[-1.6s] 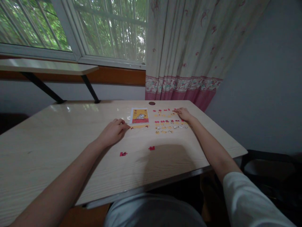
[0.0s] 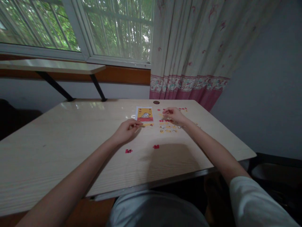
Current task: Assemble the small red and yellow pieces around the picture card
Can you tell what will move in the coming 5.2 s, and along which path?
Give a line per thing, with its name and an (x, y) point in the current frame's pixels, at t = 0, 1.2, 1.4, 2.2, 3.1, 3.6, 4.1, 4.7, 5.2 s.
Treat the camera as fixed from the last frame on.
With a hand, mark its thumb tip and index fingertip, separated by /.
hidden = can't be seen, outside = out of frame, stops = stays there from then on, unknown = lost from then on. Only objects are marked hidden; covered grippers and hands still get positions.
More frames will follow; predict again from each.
yellow jigsaw piece: (164, 114) (143, 125) (143, 125) (170, 115) (175, 115) stops
yellow and red jigsaw piece: hidden hidden hidden hidden (185, 111) (183, 112) (178, 112) (156, 115) (138, 120)
left hand: (139, 126)/(142, 126) (142, 125)/(142, 127) (136, 121)/(137, 124) (130, 124)/(131, 125) (130, 124)/(131, 125) (131, 124)/(132, 126) (131, 124)/(132, 125) (138, 123)/(138, 125) (138, 121)/(136, 124)
right hand: (163, 115)/(163, 114) (145, 126)/(144, 126) (145, 125)/(145, 125) (173, 114)/(172, 115) (191, 113)/(188, 111) (183, 111)/(184, 111) (178, 113)/(179, 114) (154, 114)/(157, 113) (138, 119)/(140, 120)

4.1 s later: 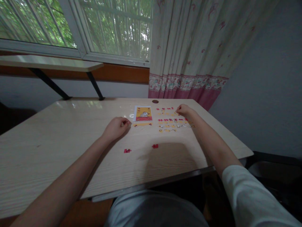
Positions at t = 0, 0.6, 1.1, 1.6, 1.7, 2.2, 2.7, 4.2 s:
yellow and red jigsaw piece: (177, 112) (154, 114) (136, 119) (135, 120) (135, 120) (136, 126) stops
left hand: (129, 123)/(130, 125) (137, 122)/(137, 124) (136, 121)/(135, 123) (136, 121)/(135, 123) (135, 121)/(134, 123) (127, 127)/(134, 126) stops
right hand: (176, 112)/(178, 113) (152, 114)/(155, 112) (136, 118)/(139, 119) (139, 120)/(138, 120) (139, 120)/(139, 120) (138, 126)/(138, 127) (138, 126)/(138, 127) (139, 128)/(135, 127)

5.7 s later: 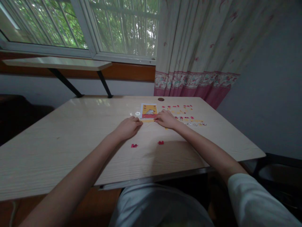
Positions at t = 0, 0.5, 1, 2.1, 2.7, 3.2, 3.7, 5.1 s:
right hand: (156, 121)/(154, 120) (156, 121)/(155, 120) (156, 121)/(155, 121) (156, 121)/(155, 121) (157, 119)/(156, 120) (156, 121)/(156, 121) (156, 121)/(156, 121) (187, 108)/(186, 107)

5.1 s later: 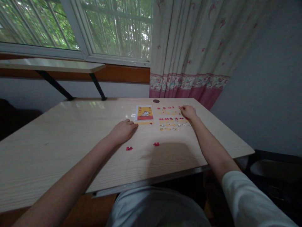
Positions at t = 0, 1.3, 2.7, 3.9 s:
yellow and red jigsaw piece: (180, 110) (179, 111) (150, 123) (153, 125)
left hand: (134, 128)/(137, 127) (133, 127)/(138, 126) (148, 125)/(147, 127) (146, 128)/(151, 125)
right hand: (182, 109)/(181, 108) (178, 110)/(179, 110) (151, 126)/(151, 123) (154, 125)/(154, 125)

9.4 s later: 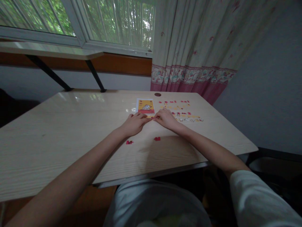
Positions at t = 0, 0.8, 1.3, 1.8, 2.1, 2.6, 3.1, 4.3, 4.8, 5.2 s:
left hand: (144, 122)/(152, 120) (145, 121)/(152, 120) (145, 121)/(152, 119) (144, 121)/(152, 119) (145, 121)/(152, 119) (145, 122)/(153, 119) (145, 120)/(149, 119) (146, 122)/(148, 122) (144, 123)/(147, 125) (145, 123)/(149, 122)

